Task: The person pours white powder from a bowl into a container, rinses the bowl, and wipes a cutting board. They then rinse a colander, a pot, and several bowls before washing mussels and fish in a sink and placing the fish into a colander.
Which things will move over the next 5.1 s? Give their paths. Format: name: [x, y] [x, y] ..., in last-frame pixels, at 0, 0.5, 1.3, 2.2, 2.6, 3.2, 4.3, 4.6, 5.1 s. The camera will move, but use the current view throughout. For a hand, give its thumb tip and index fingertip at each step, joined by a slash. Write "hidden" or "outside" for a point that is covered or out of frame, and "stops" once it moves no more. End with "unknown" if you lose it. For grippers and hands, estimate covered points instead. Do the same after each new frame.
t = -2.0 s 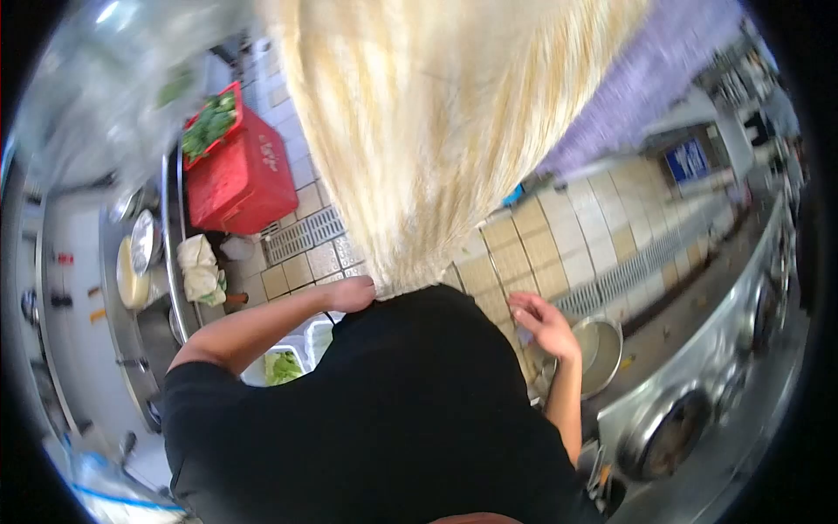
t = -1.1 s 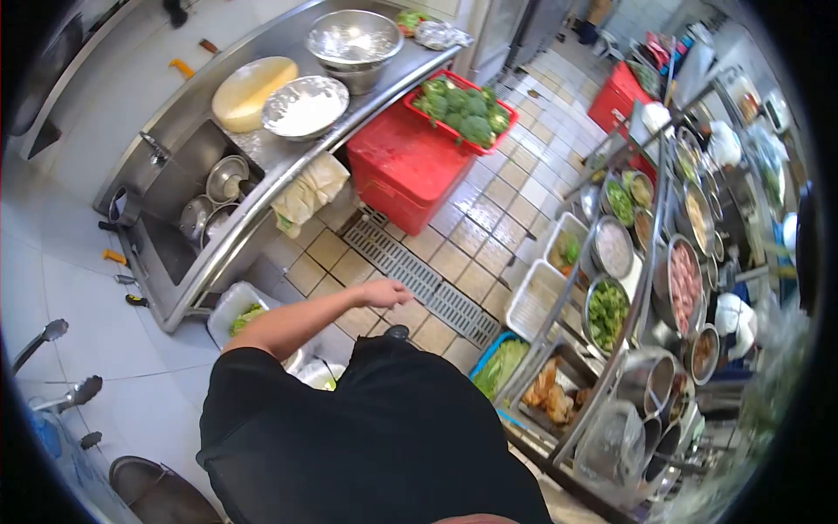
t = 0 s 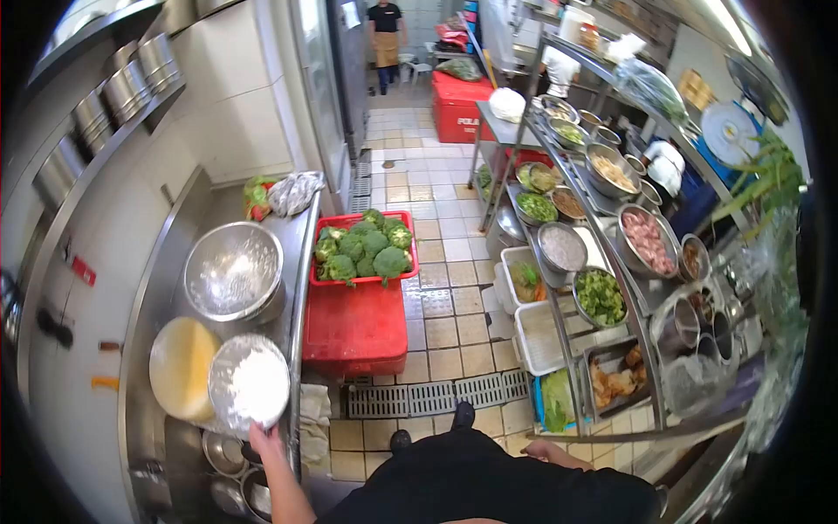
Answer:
steel mixing bowl: [249, 384] [363, 335] [419, 194] [390, 145] [389, 122] [410, 100] [521, 93] [551, 101] [591, 120]
left hand: [255, 422]/[256, 416] [346, 382]/[343, 371] [400, 221]/[400, 219] [382, 159]/[379, 162] [377, 130]/[376, 133] [396, 101]/[397, 104] [508, 83]/[511, 87] [540, 92]/[542, 96] [585, 113]/[586, 118]
right hand: [519, 452]/[523, 458] [523, 412]/[524, 418] [537, 303]/[537, 309] [491, 175]/[494, 180] [461, 120]/[467, 127] [506, 86]/[511, 88] [526, 91]/[529, 94] [557, 85]/[559, 88] [570, 99]/[571, 102]

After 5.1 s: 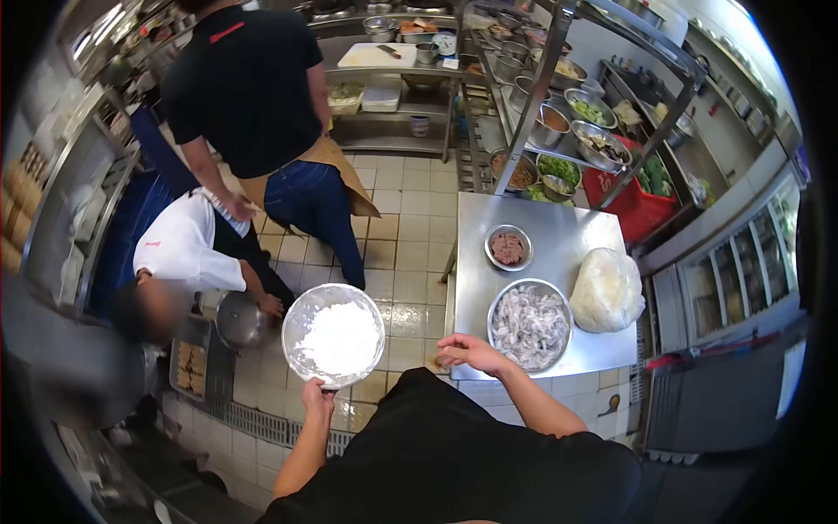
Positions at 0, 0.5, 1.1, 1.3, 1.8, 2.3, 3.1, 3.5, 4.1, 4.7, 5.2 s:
steel mixing bowl: [333, 335] [321, 225] [312, 160] [308, 154] [306, 160] [312, 161] [294, 125] [292, 76] [294, 58] [299, 37] [278, 50]
white rectangular powder container: hidden [379, 99] [379, 99] [379, 99] [379, 99] [380, 101] [360, 98] [331, 81] [316, 71] [311, 72] [326, 67]
left hand: [321, 380]/[321, 371] [298, 257]/[302, 252] [298, 181]/[300, 181] [295, 173]/[296, 173] [306, 167]/[306, 171] [310, 167]/[310, 173] [278, 143]/[279, 144] [273, 83]/[270, 87] [284, 62]/[281, 63] [289, 44]/[287, 45] [262, 57]/[258, 57]
right hand: [446, 350]/[439, 347] [404, 207]/[404, 207] [403, 161]/[406, 181] [402, 139]/[406, 158] [385, 104]/[382, 115] [389, 113]/[386, 114] [385, 125]/[377, 128] [338, 103]/[335, 107] [319, 88]/[324, 94] [320, 87]/[319, 95] [340, 88]/[330, 91]

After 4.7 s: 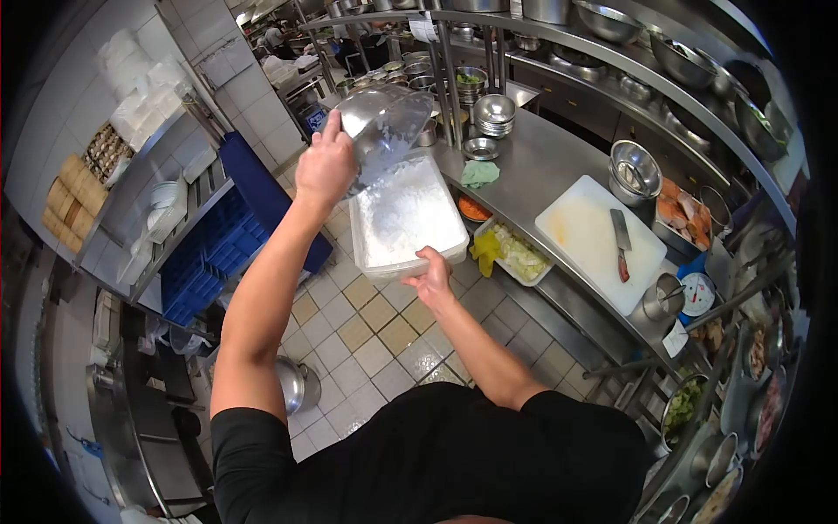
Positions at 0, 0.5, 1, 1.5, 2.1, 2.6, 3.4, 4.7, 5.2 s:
steel mixing bowl: [380, 134] [346, 143] [325, 304] [309, 376] [323, 366] [354, 320] [437, 360] outside hidden
white rectangular powder container: [406, 216] [428, 230] [512, 315] [553, 280] [546, 270] [546, 270] [546, 270] [546, 270] hidden
left hand: [343, 149]/[338, 152] [294, 157]/[291, 152] [303, 332]/[304, 328] [291, 402]/[293, 402] [302, 397]/[301, 395] [324, 343]/[324, 343] [400, 323]/[413, 326] outside outside
right hand: [418, 252]/[424, 252] [451, 276]/[437, 265] [534, 386]/[529, 373] [566, 336]/[566, 330] [566, 312]/[550, 324] [542, 443]/[532, 450] [239, 489]/[247, 482] [251, 473]/[259, 465] outside

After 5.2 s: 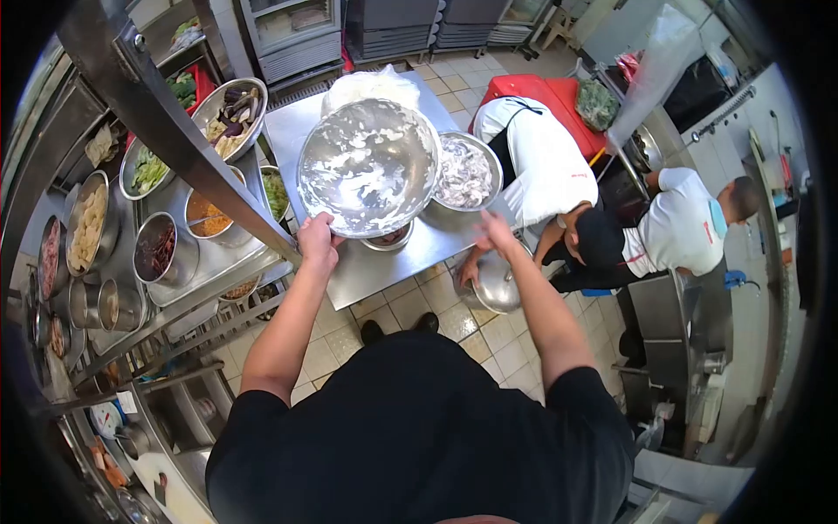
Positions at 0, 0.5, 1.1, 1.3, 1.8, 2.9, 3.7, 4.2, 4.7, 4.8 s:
steel mixing bowl: [369, 168] [372, 175] [370, 174] [370, 175] [371, 168] [357, 122] [221, 120] [165, 166] [141, 216] [136, 222]
steel bowl of raw squid: [463, 172] [456, 192] [236, 346] [236, 346] [236, 346] [236, 346] [236, 346] [236, 346] hidden hidden
left hand: [330, 216]/[329, 209] [328, 222]/[324, 215] [334, 223]/[328, 216] [335, 222]/[329, 216] [335, 217]/[331, 209] [329, 158]/[330, 154] [224, 140]/[224, 142] [173, 177]/[172, 180] [147, 220]/[148, 224] [141, 226]/[142, 231]
right hand: [483, 214]/[486, 218] [452, 223]/[454, 226] [526, 297]/[517, 297] [536, 296]/[522, 297] [520, 291]/[520, 293] [499, 257]/[496, 264] [362, 81]/[365, 85] [286, 76]/[291, 76] [132, 142]/[135, 141] [128, 150]/[131, 149]

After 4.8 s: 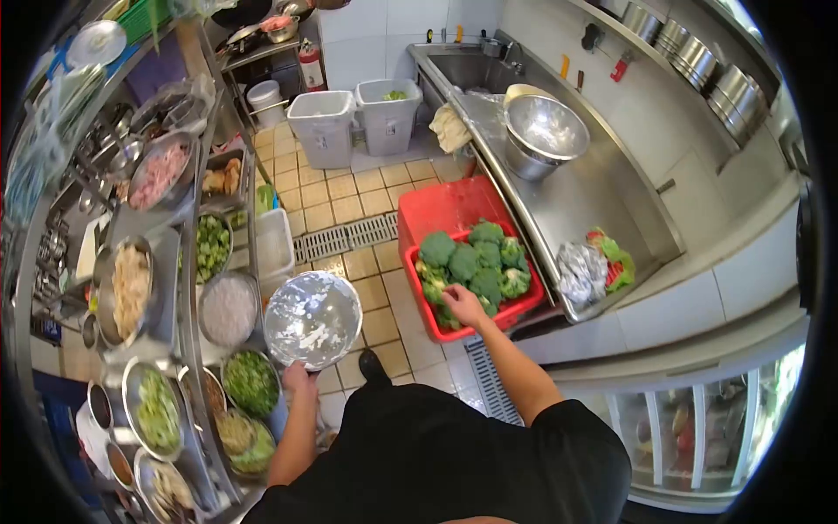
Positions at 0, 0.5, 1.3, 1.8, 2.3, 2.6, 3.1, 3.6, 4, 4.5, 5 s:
steel mixing bowl: [312, 320] [308, 181] [393, 58] [466, 68] [491, 103] [492, 103] [492, 103] [492, 103] [492, 105] [490, 79] [479, 73]
left hand: [300, 357]/[296, 350] [285, 205]/[285, 204] [367, 61]/[368, 62] [450, 62]/[450, 64] [474, 86]/[470, 87] [512, 67]/[515, 68] [513, 71]/[513, 73] [488, 97]/[490, 100] [478, 98]/[479, 99] [477, 72]/[478, 73] [477, 61]/[476, 64]
right hand: [444, 294]/[447, 291] [463, 212]/[471, 219] [465, 110]/[469, 116] [467, 83]/[471, 86] [474, 92]/[473, 96] [474, 92]/[473, 96] [475, 92]/[474, 95] [475, 92]/[473, 95] [474, 94]/[473, 97] [475, 95]/[472, 97] [484, 82]/[479, 89]

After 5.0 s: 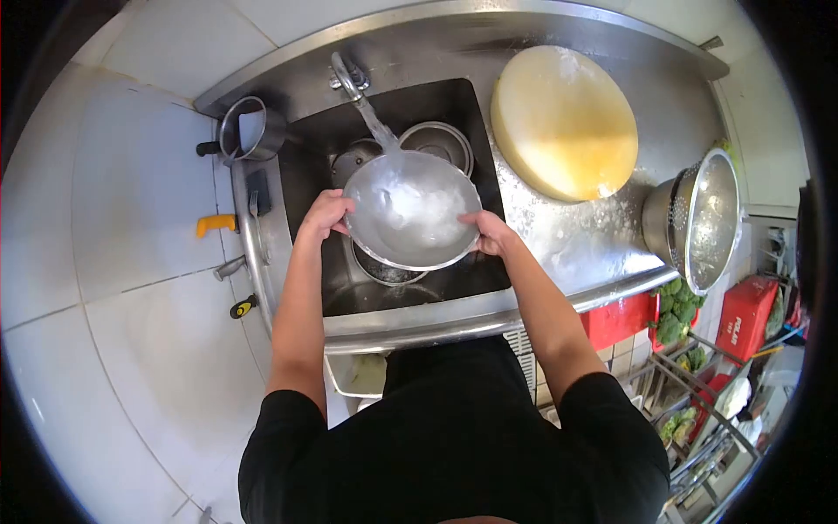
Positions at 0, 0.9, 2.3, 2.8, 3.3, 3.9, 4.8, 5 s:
steel mixing bowl: [411, 210] [369, 169] [436, 186] [432, 169] [445, 79] [394, 169] [398, 185] [396, 182]
left hand: [353, 202]/[352, 199] [379, 220]/[347, 209] [444, 220]/[441, 197] [451, 218]/[447, 188] [416, 223]/[411, 226] [396, 223]/[399, 212] [405, 229]/[405, 215] [404, 227]/[403, 213]
right hand: [460, 214]/[457, 218] [406, 190]/[400, 185] [481, 180]/[478, 163] [473, 169]/[470, 146] [460, 131]/[461, 122] [541, 216]/[539, 217] [626, 264]/[621, 268] [625, 264]/[621, 269]

